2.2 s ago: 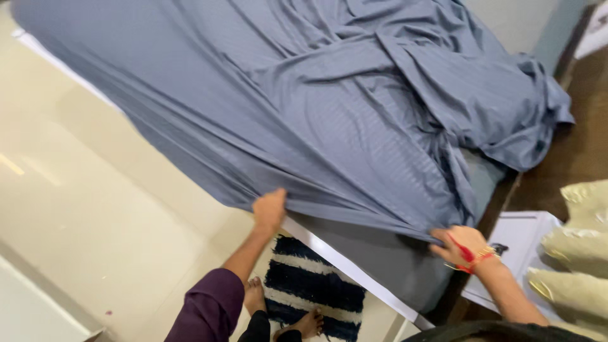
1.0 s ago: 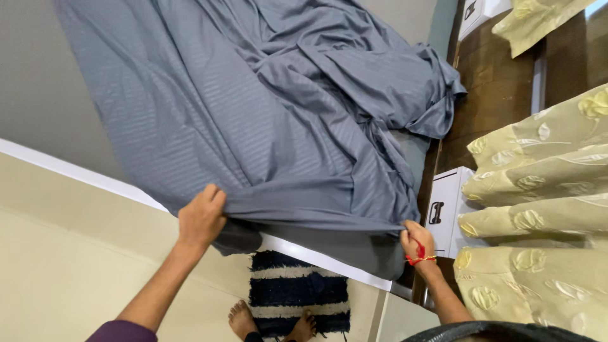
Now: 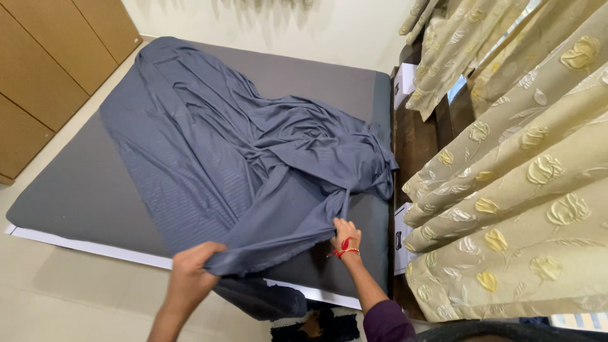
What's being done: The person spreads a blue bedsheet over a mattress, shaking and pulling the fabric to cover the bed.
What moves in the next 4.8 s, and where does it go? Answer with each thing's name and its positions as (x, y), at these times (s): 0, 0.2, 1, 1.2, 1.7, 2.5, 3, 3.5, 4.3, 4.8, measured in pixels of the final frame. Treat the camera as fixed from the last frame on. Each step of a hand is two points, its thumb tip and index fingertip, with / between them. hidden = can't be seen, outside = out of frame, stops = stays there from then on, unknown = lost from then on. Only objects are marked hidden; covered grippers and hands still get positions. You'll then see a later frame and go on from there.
blue striped bedsheet: (247, 157) (237, 157) (221, 122) (224, 121) (221, 116) (238, 100) (229, 98) (231, 81) (223, 91) (211, 105)
left hand: (218, 258)/(220, 246) (95, 250)/(95, 245) (298, 159)/(294, 159) (290, 145)/(286, 145) (122, 110)/(127, 119) (215, 93)/(208, 94) (152, 86)/(152, 90) (266, 124)/(260, 95) (174, 78)/(176, 90) (159, 99)/(155, 108)
right hand: (335, 236)/(334, 224) (345, 221)/(344, 209) (320, 178)/(322, 166) (322, 180)/(321, 174) (366, 141)/(366, 144) (345, 131)/(345, 129) (366, 131)/(368, 129) (331, 108)/(330, 100) (402, 136)/(402, 132) (369, 127)/(364, 132)

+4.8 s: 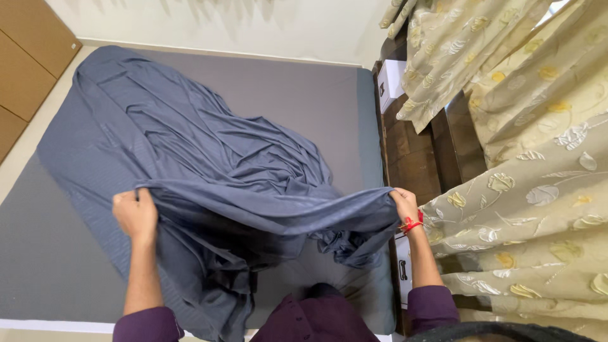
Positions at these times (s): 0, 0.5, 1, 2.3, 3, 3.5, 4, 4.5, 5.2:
blue striped bedsheet: (204, 185) (213, 184) (213, 186) (230, 194) (214, 187) (213, 186) (242, 179) (237, 184) (255, 157)
left hand: (142, 187)/(139, 195) (283, 215)/(285, 200) (240, 209)/(232, 214) (205, 244)/(200, 240) (181, 237)/(168, 225) (226, 242)/(227, 233) (229, 274)/(220, 260) (261, 289)/(238, 268) (279, 243)/(260, 215)
right hand: (390, 188)/(384, 192) (305, 213)/(315, 190) (277, 244)/(280, 227) (354, 213)/(351, 206) (343, 188)/(340, 183) (311, 219)/(306, 209) (365, 185)/(354, 188) (340, 218)/(337, 186) (440, 111)/(446, 106)

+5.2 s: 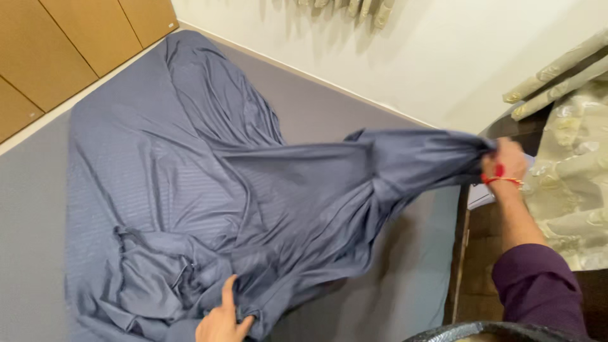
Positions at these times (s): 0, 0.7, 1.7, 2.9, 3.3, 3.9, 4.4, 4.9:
blue striped bedsheet: (237, 199) (244, 201) (209, 192) (230, 201) (220, 206) (208, 211) (201, 224) (212, 214)
left hand: (252, 318)/(233, 276) (376, 329)/(378, 310) (338, 256)/(337, 268) (320, 307)/(323, 288) outside/(430, 333) (365, 321)/(368, 304) (357, 324)/(364, 308) (270, 284)/(269, 278)
right hand: (480, 165)/(489, 159) (377, 319)/(382, 303) (373, 316)/(370, 300) outside outside outside outside/(462, 339) outside

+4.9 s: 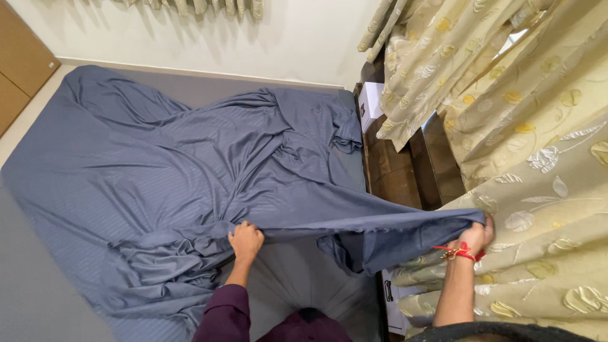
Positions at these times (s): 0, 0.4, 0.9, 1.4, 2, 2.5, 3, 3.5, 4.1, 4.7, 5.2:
blue striped bedsheet: (209, 185) (213, 179) (212, 179) (219, 181) (213, 188) (213, 200) (192, 214) (183, 213) (163, 210) (197, 185) (180, 193)
left hand: (258, 230)/(257, 227) (306, 220)/(308, 216) (214, 224)/(218, 221) (166, 242)/(162, 230) (210, 261)/(209, 254) (74, 292)/(73, 280) outside outside/(17, 306) outside (22, 281)/(14, 266) (130, 286)/(136, 274)
right hand: (471, 211)/(472, 205) (349, 239)/(356, 216) (375, 214)/(374, 210) (400, 218)/(412, 207) (295, 245)/(292, 242) (355, 235)/(353, 232) (328, 249)/(332, 250) (298, 304)/(316, 285) (192, 316)/(193, 306) (176, 282)/(177, 271) (166, 291)/(168, 276)

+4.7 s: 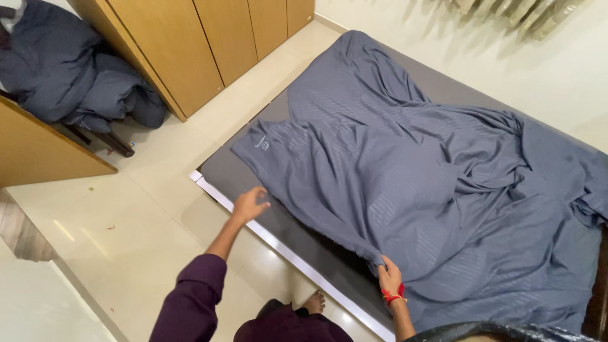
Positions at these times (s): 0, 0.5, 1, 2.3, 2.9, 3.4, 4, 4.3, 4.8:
blue striped bedsheet: (427, 181) (420, 184) (420, 188) (400, 192) (400, 189) (410, 184) (439, 181) (435, 184) (434, 190)
left hand: (270, 205)/(266, 190) (349, 247)/(357, 239) (315, 218)/(319, 212) (294, 248)/(304, 238) (369, 264)/(368, 253) (320, 217)/(322, 215) (227, 124)/(232, 121) (212, 190)/(216, 181) (328, 231)/(341, 223)
right hand: (380, 261)/(377, 250) (376, 266)/(379, 253) (426, 284)/(430, 274) outside (371, 281)/(379, 269) (436, 306)/(429, 285) (487, 299)/(488, 288) (468, 310)/(475, 303) (344, 264)/(356, 241)

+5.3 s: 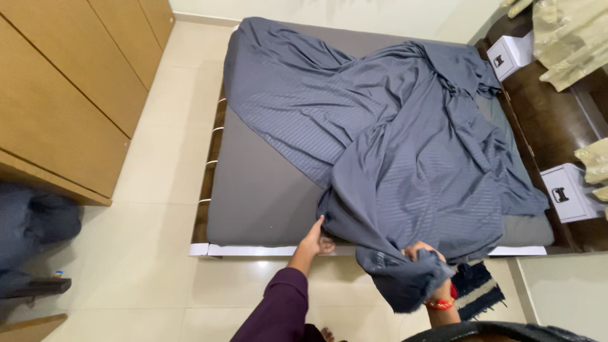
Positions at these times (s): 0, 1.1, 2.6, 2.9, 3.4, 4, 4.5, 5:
blue striped bedsheet: (389, 138) (398, 122) (391, 148) (394, 139) (357, 114) (368, 114) (368, 90) (407, 76)
left hand: (325, 213)/(328, 228) (238, 128)/(238, 119) (316, 182)/(320, 174) (314, 180)/(314, 174) (257, 105)/(257, 105) (280, 104)/(291, 97) (318, 98)/(319, 99) (334, 32)/(334, 33)
right hand: (426, 250)/(417, 254) (385, 204)/(380, 209) (321, 212)/(335, 202) (331, 200)/(336, 206) (317, 199)/(326, 213) (331, 227)/(345, 235) (321, 117)/(323, 122) (363, 147)/(364, 154)

